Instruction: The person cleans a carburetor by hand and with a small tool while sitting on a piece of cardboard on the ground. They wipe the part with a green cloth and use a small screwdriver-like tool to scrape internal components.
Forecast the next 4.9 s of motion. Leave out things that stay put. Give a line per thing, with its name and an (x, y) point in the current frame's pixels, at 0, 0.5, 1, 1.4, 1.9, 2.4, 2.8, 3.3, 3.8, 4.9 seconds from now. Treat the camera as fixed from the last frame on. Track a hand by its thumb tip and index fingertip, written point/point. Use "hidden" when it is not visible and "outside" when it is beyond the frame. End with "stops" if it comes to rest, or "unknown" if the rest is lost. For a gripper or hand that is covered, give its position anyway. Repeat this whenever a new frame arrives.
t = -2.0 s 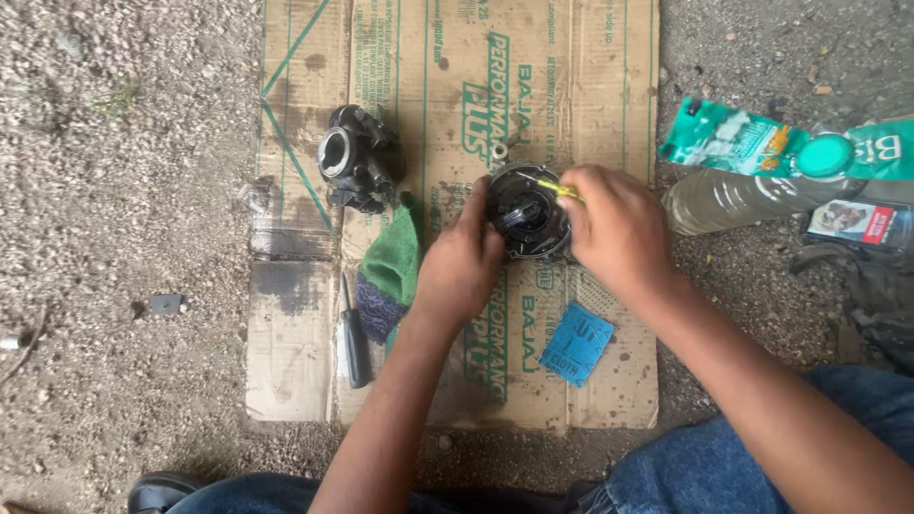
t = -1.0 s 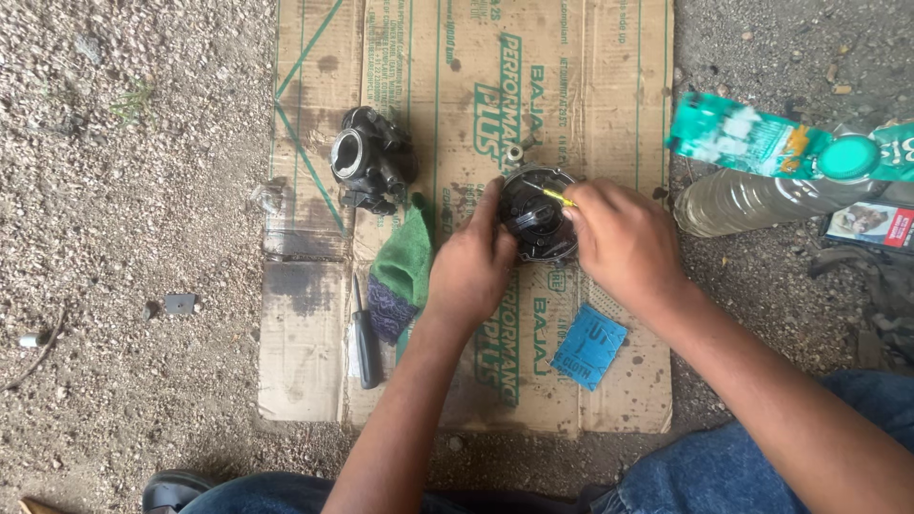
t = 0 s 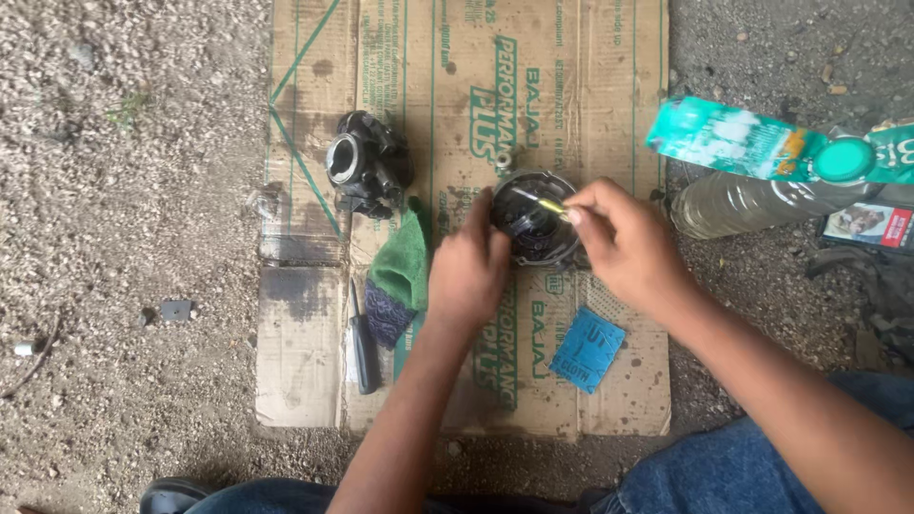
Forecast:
small yellow screwdriver: (558, 208) (565, 208) (567, 211) (602, 188) (602, 206) (603, 199) (568, 207) (565, 196) (561, 197) (550, 206)
round black carburetor housing: (536, 218) (537, 226) (538, 228) (535, 223) (510, 199) (532, 201) (552, 206) stops
left hand: (501, 232)/(486, 189) (498, 235)/(488, 192) (498, 236)/(486, 192) (492, 232)/(471, 190) (481, 219)/(448, 182) (491, 210)/(473, 215) (517, 225)/(504, 250) (518, 226)/(505, 241) stops
right hand: (573, 220)/(574, 210) (571, 212)/(578, 205) (571, 214)/(574, 207) (610, 201)/(610, 188) (603, 225)/(604, 205) (588, 209)/(592, 191) (563, 215)/(560, 189) (570, 205)/(566, 190) (566, 210)/(555, 185) (559, 221)/(551, 200)

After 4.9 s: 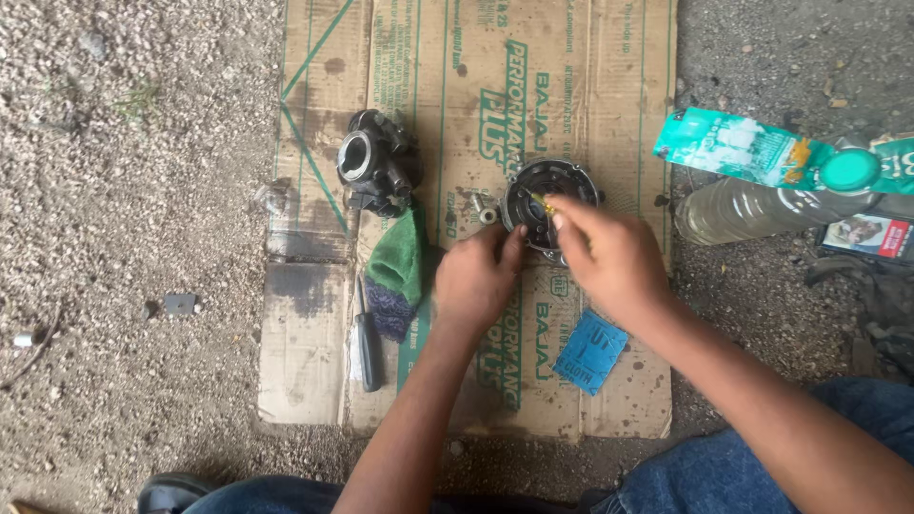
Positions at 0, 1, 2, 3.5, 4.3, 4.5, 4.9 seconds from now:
small yellow screwdriver: (550, 210) (597, 186) (593, 181) (592, 188) (598, 181) stops
left hand: (523, 232)/(509, 246) (494, 220)/(471, 190) (487, 213)/(492, 189) (551, 263)/(498, 194) (551, 256)/(509, 186) stops
right hand: (558, 225)/(550, 204) (604, 200)/(604, 185) (608, 198)/(604, 185) (599, 183)/(592, 172) (604, 179)/(611, 177) stops

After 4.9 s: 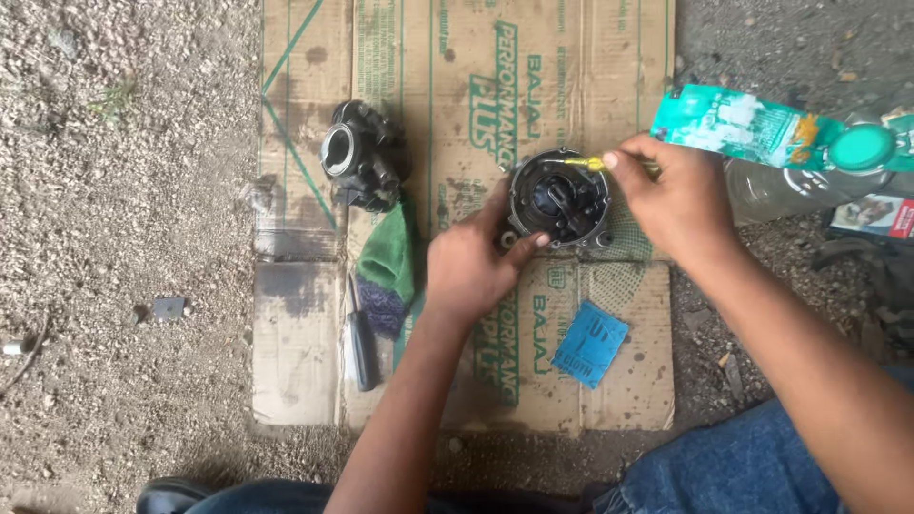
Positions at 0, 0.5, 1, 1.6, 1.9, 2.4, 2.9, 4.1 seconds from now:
small yellow screwdriver: (601, 164) (604, 166) (599, 166) (602, 166) (595, 169) (584, 197) (543, 229) (556, 219)
right hand: (608, 160)/(618, 159) (613, 163)/(622, 160) (610, 164)/(605, 171) (597, 167)/(608, 159) (581, 166)/(593, 144) (570, 198)/(576, 194) (524, 237)/(533, 220) (533, 227)/(547, 215)

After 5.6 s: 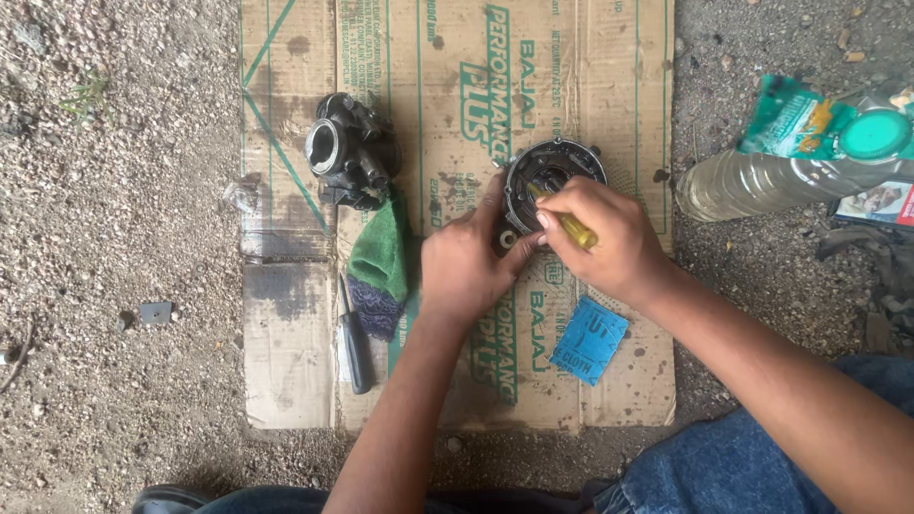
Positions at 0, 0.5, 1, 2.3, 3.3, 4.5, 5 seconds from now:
small yellow screwdriver: (560, 216) (549, 236) (541, 233) (562, 217) (572, 210) (576, 187) (579, 186)
left hand: (543, 241)/(497, 169) (536, 245)/(499, 173) (524, 241)/(499, 170) (545, 244)/(497, 176) stops
right hand: (544, 219)/(552, 210) (528, 237)/(541, 236) (526, 238)/(530, 224) (546, 217)/(550, 209) (553, 208)/(562, 208) (576, 176)/(573, 190) (571, 177)/(578, 195)

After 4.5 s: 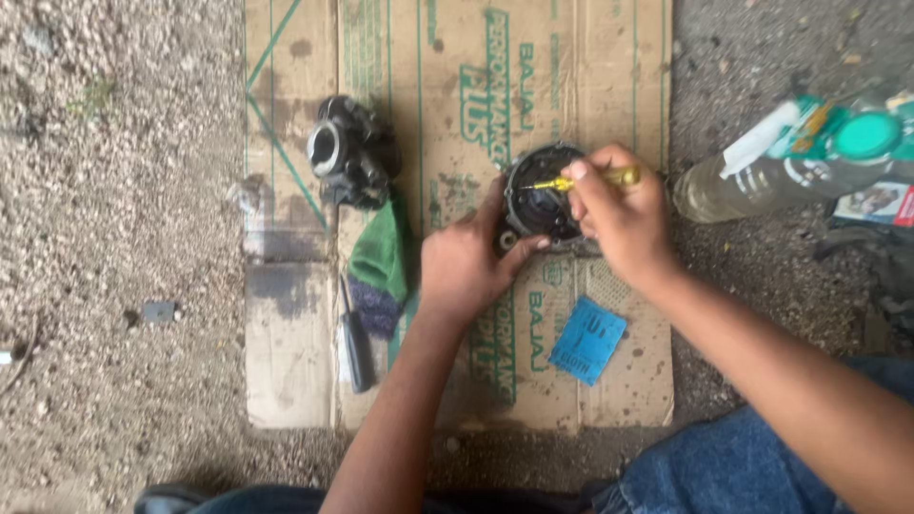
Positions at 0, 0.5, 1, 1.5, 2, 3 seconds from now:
small yellow screwdriver: (578, 180) (581, 179) (544, 234) (568, 194) (605, 157) (604, 172)
green and dark blue cloth: (377, 264) (377, 264) (377, 251) (376, 238) (376, 225) (451, 275)
left hand: (550, 242)/(498, 171) (548, 244)/(496, 171) (537, 242)/(498, 171) (544, 246)/(492, 175) (401, 238)/(379, 239) (453, 229)/(415, 224)
right hand: (578, 169)/(574, 183) (573, 170)/(580, 188) (528, 235)/(536, 240) (554, 196)/(556, 201) (626, 138)/(608, 152) (594, 177)/(592, 170)

